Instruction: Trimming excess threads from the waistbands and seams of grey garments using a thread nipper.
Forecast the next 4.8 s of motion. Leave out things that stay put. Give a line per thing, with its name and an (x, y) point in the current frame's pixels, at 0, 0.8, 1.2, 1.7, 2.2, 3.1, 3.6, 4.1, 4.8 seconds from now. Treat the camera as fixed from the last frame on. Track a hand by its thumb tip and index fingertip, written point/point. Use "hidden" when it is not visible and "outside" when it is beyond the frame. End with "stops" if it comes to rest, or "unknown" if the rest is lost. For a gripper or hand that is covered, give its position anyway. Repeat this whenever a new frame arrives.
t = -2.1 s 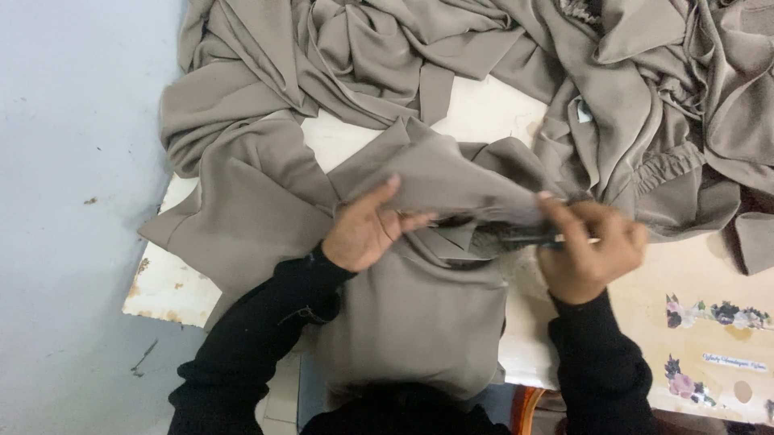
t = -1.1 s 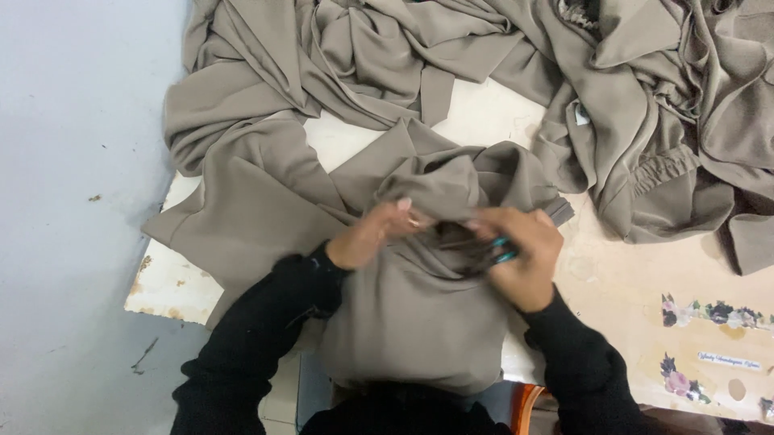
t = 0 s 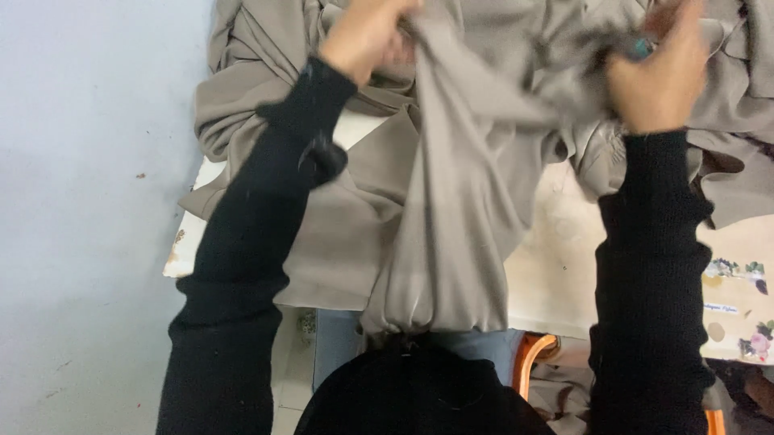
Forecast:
teal and black thread nipper: (641, 48) (547, 79) outside (743, 74) (584, 110) (504, 192) (536, 187) (479, 163) (487, 123)
grey trousers with elastic waistband: (453, 193) (440, 192) (478, 145) (483, 174) (462, 227) (447, 220) (420, 183) (433, 196) (428, 187)
left hand: (415, 33)/(411, 12) (382, 24)/(378, 26) outside (420, 48)/(363, 31) (472, 139)/(481, 97) (475, 140)/(466, 134) (411, 60)/(394, 66) (457, 100)/(444, 101) (453, 101)/(440, 92)
right hand: (616, 55)/(648, 24) (511, 99)/(503, 76) (676, 9)/outside (676, 90)/(689, 83) (547, 127)/(550, 138) (502, 176)/(502, 169) (527, 192)/(503, 180) (489, 140)/(471, 119) (482, 120)/(495, 113)

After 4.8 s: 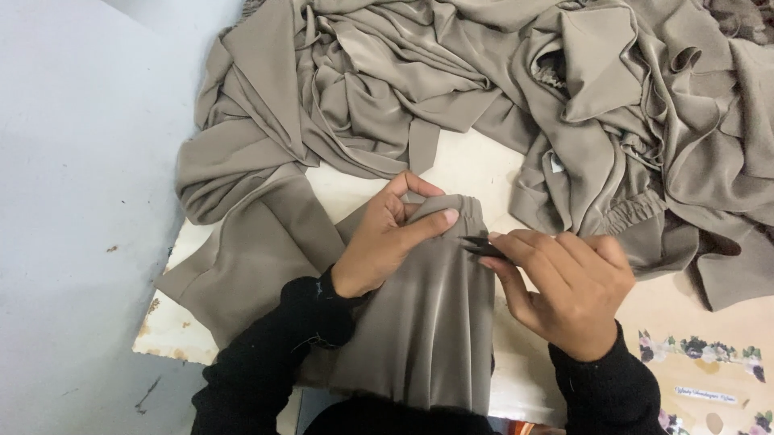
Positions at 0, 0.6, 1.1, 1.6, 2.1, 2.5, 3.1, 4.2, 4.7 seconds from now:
teal and black thread nipper: (489, 249) (487, 248) (529, 250) (655, 249) (538, 215) (608, 193) (538, 184) (455, 335) (525, 332)
grey trousers with elastic waistband: (423, 308) (427, 310) (428, 313) (480, 318) (377, 276) (416, 272) (444, 303) (423, 300) (425, 283)
left hand: (452, 216)/(439, 203) (452, 219)/(440, 206) (456, 230)/(446, 218) (391, 303)/(401, 284) (91, 163)/(166, 130) (315, 131)/(275, 124) (490, 180)/(480, 192) (467, 178)/(458, 193) (436, 147)/(433, 163)
right hand: (483, 245)/(498, 238) (485, 246)/(500, 240) (501, 259)/(521, 227) (617, 266)/(591, 263) (537, 228)/(503, 219) (562, 204)/(555, 198) (504, 196)/(503, 183) (467, 297)/(443, 292) (494, 310)/(488, 300)

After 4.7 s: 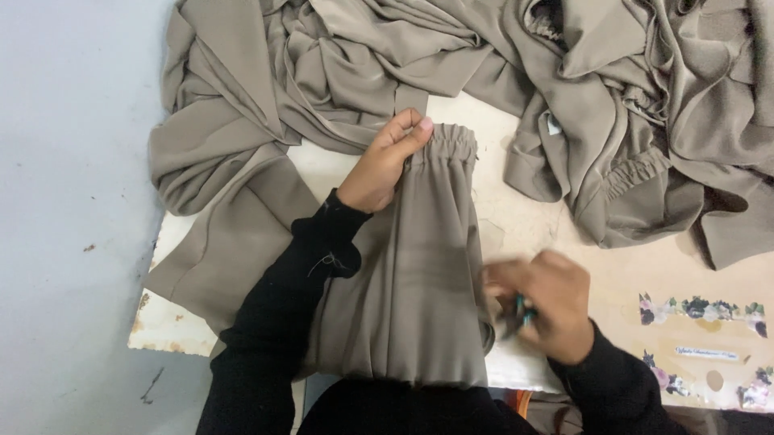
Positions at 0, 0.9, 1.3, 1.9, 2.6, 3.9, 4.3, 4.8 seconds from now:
teal and black thread nipper: (520, 314) (539, 222) (525, 217) (622, 168) (530, 167) hidden hidden hidden
grey trousers with elastic waistband: (417, 266) (424, 273) (423, 276) (419, 268) (388, 256) (406, 305) (425, 279) (440, 259)
left hand: (421, 120)/(418, 138) (433, 141)/(434, 156) (435, 144)/(435, 158) (414, 119)/(409, 142) (344, 97)/(360, 101) (208, 237)/(248, 193) unknown
right hand: (487, 294)/(482, 282) (505, 192)/(506, 202) (486, 194)/(490, 199) (612, 131)/(611, 144) (472, 170)/(474, 140) (666, 303)/(631, 275) unknown

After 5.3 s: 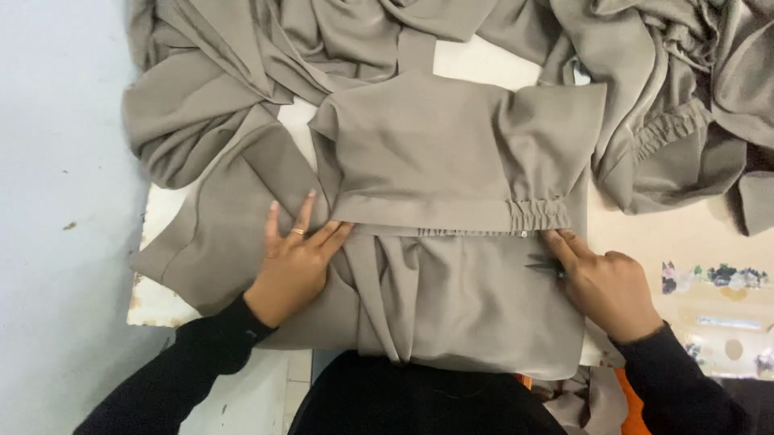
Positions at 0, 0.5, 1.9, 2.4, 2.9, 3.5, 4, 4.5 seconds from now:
teal and black thread nipper: (548, 266) hidden (681, 295) outside (446, 80) (534, 236) (479, 360) (636, 40)
grey trousers with elastic waistband: (460, 224) (468, 237) hidden hidden hidden hidden (571, 417) (571, 417)
grey garment with hemmed edge: hidden hidden outside outside outside (419, 300) outside (411, 145)
left hand: (315, 247)/(349, 223) (369, 231)/(341, 216) (487, 246)/(460, 143) (509, 189)/(474, 103) (480, 171)/(463, 116) (511, 207)/(509, 166) (490, 111)/(500, 55) (375, 214)/(377, 170)
right hand: (576, 267)/(551, 230) (599, 237)/(593, 222) (680, 294)/(671, 243) outside (448, 83)/(446, 61) (485, 266)/(501, 195) (483, 369)/(452, 343) (596, 38)/(605, 18)

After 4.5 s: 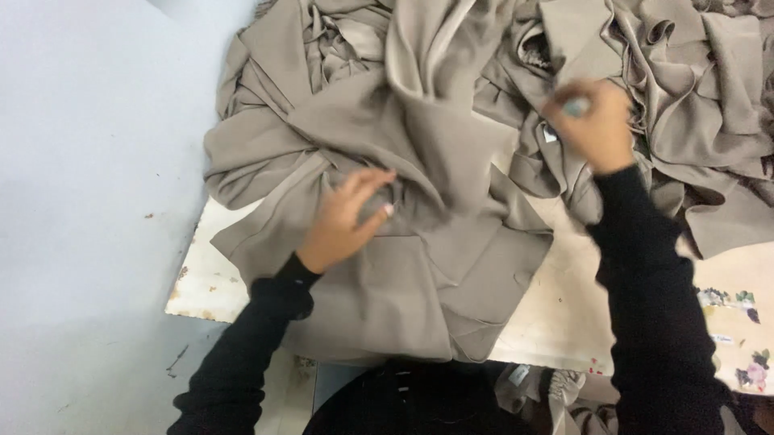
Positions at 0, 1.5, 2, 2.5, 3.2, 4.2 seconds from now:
teal and black thread nipper: (574, 108) (504, 148) (551, 140) (612, 131) (535, 144) (545, 153)
grey garment with hemmed edge: (417, 151) (397, 135) (494, 118) (523, 130) (531, 102) (541, 90)
left hand: (389, 210)/(392, 177) (283, 119)/(285, 108) (261, 80)/(267, 64) (416, 127)/(412, 136) (391, 138)/(385, 138) (452, 170)/(428, 135)
right hand: (547, 106)/(552, 94) (495, 146)/(490, 132) unknown

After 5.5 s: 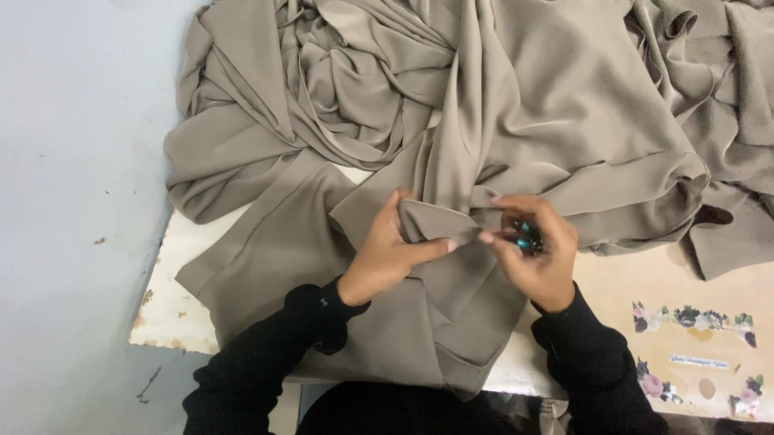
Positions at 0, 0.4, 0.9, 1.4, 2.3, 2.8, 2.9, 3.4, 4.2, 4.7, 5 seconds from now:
teal and black thread nipper: (522, 237) (494, 232) (489, 233) (491, 237) (520, 238) (526, 240) (534, 240) (543, 251) (530, 243) (483, 271) (539, 261)
left hand: (453, 249)/(422, 217) (444, 242)/(410, 218) (448, 244)/(416, 224) (448, 243)/(415, 223) (457, 245)/(420, 223) (451, 237)/(416, 210) (439, 228)/(414, 203) (425, 219)/(419, 194) (462, 268)/(445, 216) (458, 257)/(456, 194) (452, 249)/(447, 182)
right hand: (483, 220)/(493, 213) (475, 230)/(485, 211) (471, 232)/(482, 219) (476, 238)/(489, 221) (483, 247)/(503, 211) (500, 222)/(499, 223) (504, 221)/(507, 222) (501, 242)/(516, 246) (493, 239)/(498, 233) (487, 262)/(479, 244) (488, 265)/(502, 247)

